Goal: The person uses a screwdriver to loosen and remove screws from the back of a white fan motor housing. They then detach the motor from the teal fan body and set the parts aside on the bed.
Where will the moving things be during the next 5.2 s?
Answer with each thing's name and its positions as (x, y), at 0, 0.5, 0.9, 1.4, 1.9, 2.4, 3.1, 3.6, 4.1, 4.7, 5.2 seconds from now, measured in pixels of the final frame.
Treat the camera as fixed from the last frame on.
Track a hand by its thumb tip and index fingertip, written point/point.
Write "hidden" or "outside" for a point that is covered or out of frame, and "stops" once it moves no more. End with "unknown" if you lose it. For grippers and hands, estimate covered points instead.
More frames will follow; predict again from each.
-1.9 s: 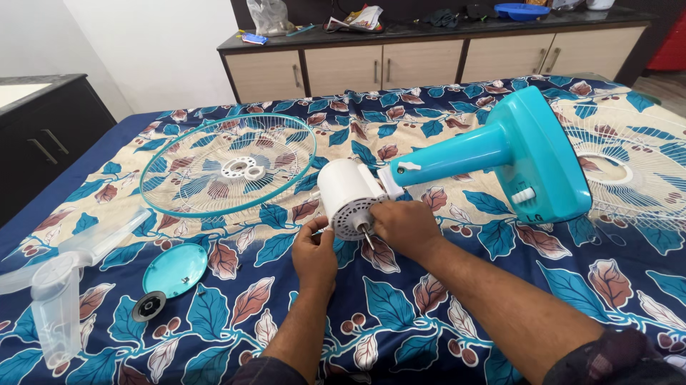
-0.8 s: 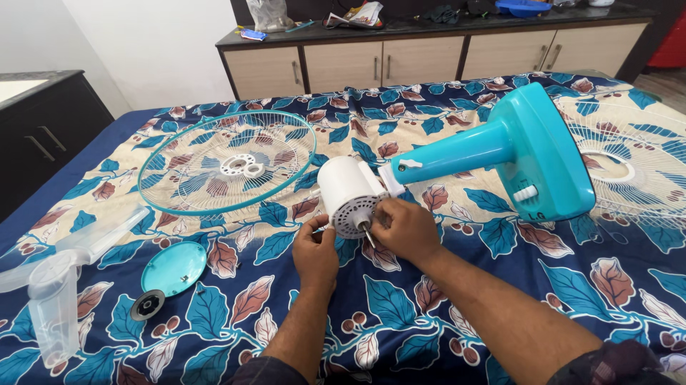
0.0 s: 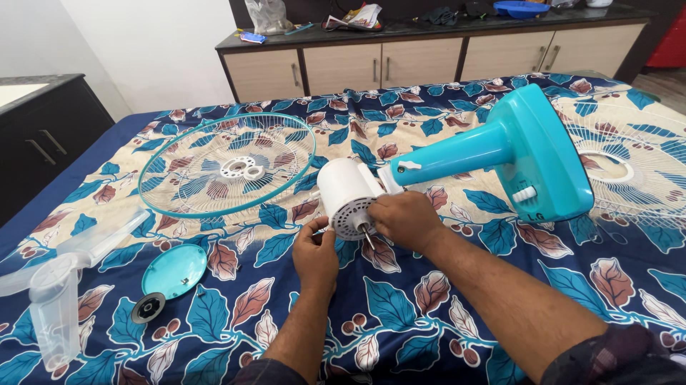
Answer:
yellow-handled screwdriver: hidden hidden hidden hidden (447, 257) (447, 257) (447, 257) (447, 257) (447, 257) (421, 244) (386, 238)
left hand: (333, 229)/(329, 220) (333, 228)/(329, 220) (334, 229)/(329, 221) (335, 229)/(330, 220) (333, 232)/(317, 228) (365, 247)/(364, 244) (360, 250)/(354, 249) (224, 269)/(215, 269) (256, 250)/(239, 243) (356, 238)/(356, 239) (363, 246)/(357, 227)
right hand: (376, 222)/(377, 217) (372, 218)/(381, 214) (378, 223)/(381, 219) (380, 222)/(379, 215) (375, 251)/(376, 242) (380, 250)/(377, 240) (382, 249)/(380, 246) (382, 251)/(381, 247) (385, 241)/(385, 234) (432, 260)/(434, 253) (397, 245)/(388, 247)

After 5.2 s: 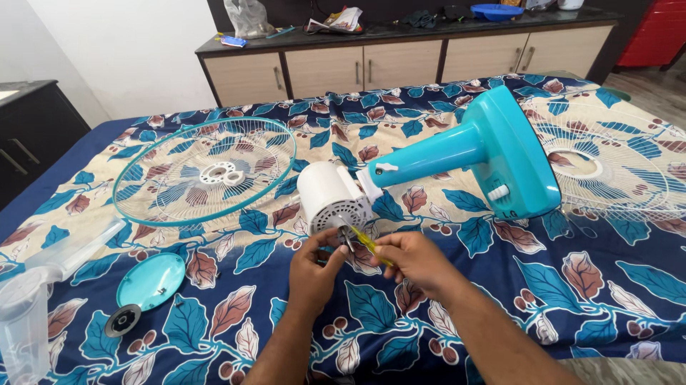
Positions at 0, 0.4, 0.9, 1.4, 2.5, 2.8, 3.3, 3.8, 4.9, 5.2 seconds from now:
yellow-handled screwdriver: (367, 243) (358, 249) (350, 249) (346, 250) (360, 238) (351, 230) (356, 232) (347, 230) (354, 230) (351, 234)
left hand: (345, 251)/(339, 233) (358, 262)/(342, 227) (365, 281)/(355, 243) (358, 277)/(346, 251) (319, 254)/(307, 219) (319, 258)/(310, 225) (324, 262)/(310, 226) (325, 261)/(311, 226) (337, 259)/(308, 224) (361, 262)/(310, 216)
right hand: (379, 249)/(370, 251) (370, 249)/(357, 250) (360, 244)/(347, 246) (354, 249)/(338, 254) (364, 230)/(351, 241) (360, 227)/(353, 243) (352, 234)/(362, 235) (354, 240)/(353, 230) (352, 235)/(363, 230) (358, 228)/(361, 241)

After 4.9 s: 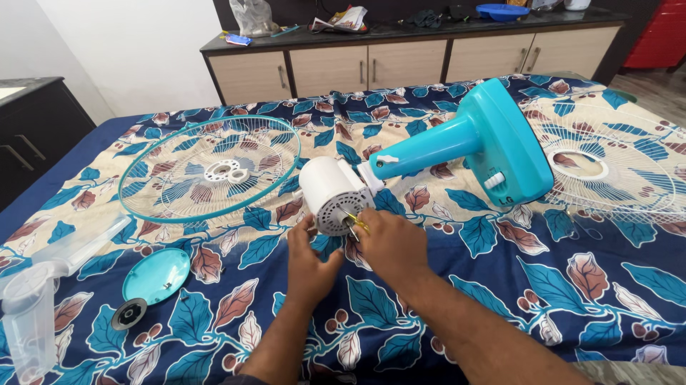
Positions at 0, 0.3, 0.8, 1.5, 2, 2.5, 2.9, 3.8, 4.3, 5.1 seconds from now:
yellow-handled screwdriver: (357, 222) (354, 227) (353, 225) (354, 215) (353, 220) (309, 283) (238, 353) (324, 278) (354, 251) (351, 245)
left hand: (339, 252)/(311, 217) (363, 255)/(314, 209) (328, 242)/(315, 219) (328, 249)/(316, 221) (328, 250)/(316, 221) (265, 195)/(257, 193) (240, 203)/(232, 196) (179, 177)/(191, 178) (333, 228)/(337, 233) (347, 220)/(350, 235)
right hand: (354, 228)/(365, 223) (361, 222)/(363, 235) (362, 225)/(362, 235) (360, 223)/(364, 218) (351, 229)/(359, 219) (283, 314)/(308, 305) outside/(245, 375) (265, 375)/(265, 370) (352, 257)/(342, 253) (357, 257)/(350, 256)

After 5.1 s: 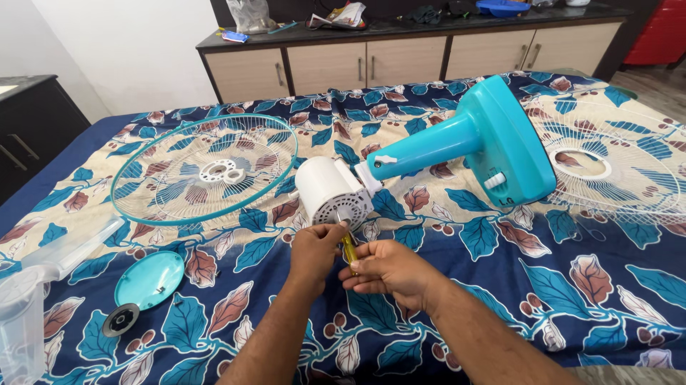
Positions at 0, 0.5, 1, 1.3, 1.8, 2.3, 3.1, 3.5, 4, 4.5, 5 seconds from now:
yellow-handled screwdriver: (348, 249) (350, 246) (360, 234) (352, 229) (359, 226) (354, 227) (352, 227) (355, 227) (358, 229) (354, 221) (347, 219)
left hand: (344, 224)/(347, 238) (339, 220)/(348, 233) (322, 227)/(310, 224) (323, 229)/(309, 227) (320, 230)/(310, 227) (319, 230)/(309, 227) (348, 216)/(356, 233) (345, 211)/(354, 224) (319, 229)/(307, 224) stops
right hand: (354, 261)/(347, 261) (365, 247)/(345, 262) (368, 228)/(355, 240) (362, 229)/(357, 241) (358, 231)/(368, 231) (353, 233)/(366, 235) (354, 230)/(361, 233) (356, 234)/(361, 235) (361, 224)/(363, 233) (357, 226)/(365, 226) (360, 233)/(354, 222)

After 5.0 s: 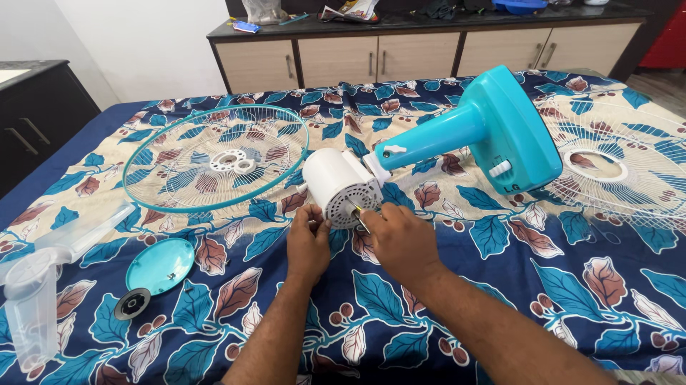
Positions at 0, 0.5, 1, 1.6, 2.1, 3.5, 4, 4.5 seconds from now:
yellow-handled screwdriver: (359, 212) (362, 210) (370, 212) (364, 204) (363, 204) (368, 233) (363, 211) (356, 206)
left hand: (330, 221)/(321, 213) (330, 222)/(322, 214) (330, 221)/(323, 215) (330, 222)/(322, 215) (331, 223)/(323, 216) (372, 252)/(321, 198) (330, 221)/(323, 210) (332, 223)/(326, 213)
right hand: (372, 227)/(365, 215) (367, 211)/(381, 222) (363, 222)/(384, 216) (369, 203)/(383, 210) (366, 211)/(374, 211) (375, 226)/(365, 241) (366, 208)/(369, 221) (368, 222)/(368, 221)

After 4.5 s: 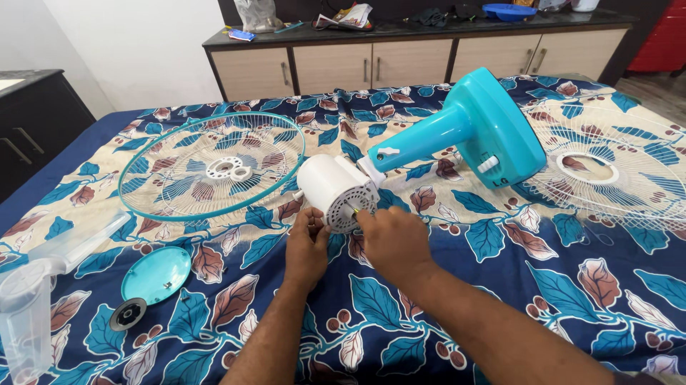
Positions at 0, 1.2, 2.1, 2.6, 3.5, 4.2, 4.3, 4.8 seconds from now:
yellow-handled screwdriver: (355, 211) (369, 220) (359, 219) (366, 232) (369, 215) stops
left hand: (331, 228)/(325, 218) (332, 230)/(325, 219) (372, 250)/(320, 200) (382, 256)/(319, 202) (334, 233)/(324, 218) (335, 234)/(324, 216) stops
right hand: (367, 227)/(367, 226) (372, 213)/(368, 229) (367, 223)/(363, 214) (373, 223)/(361, 242) (371, 220)/(374, 222) (379, 209)/(379, 230) (380, 206)/(379, 224) (366, 216)/(377, 214)

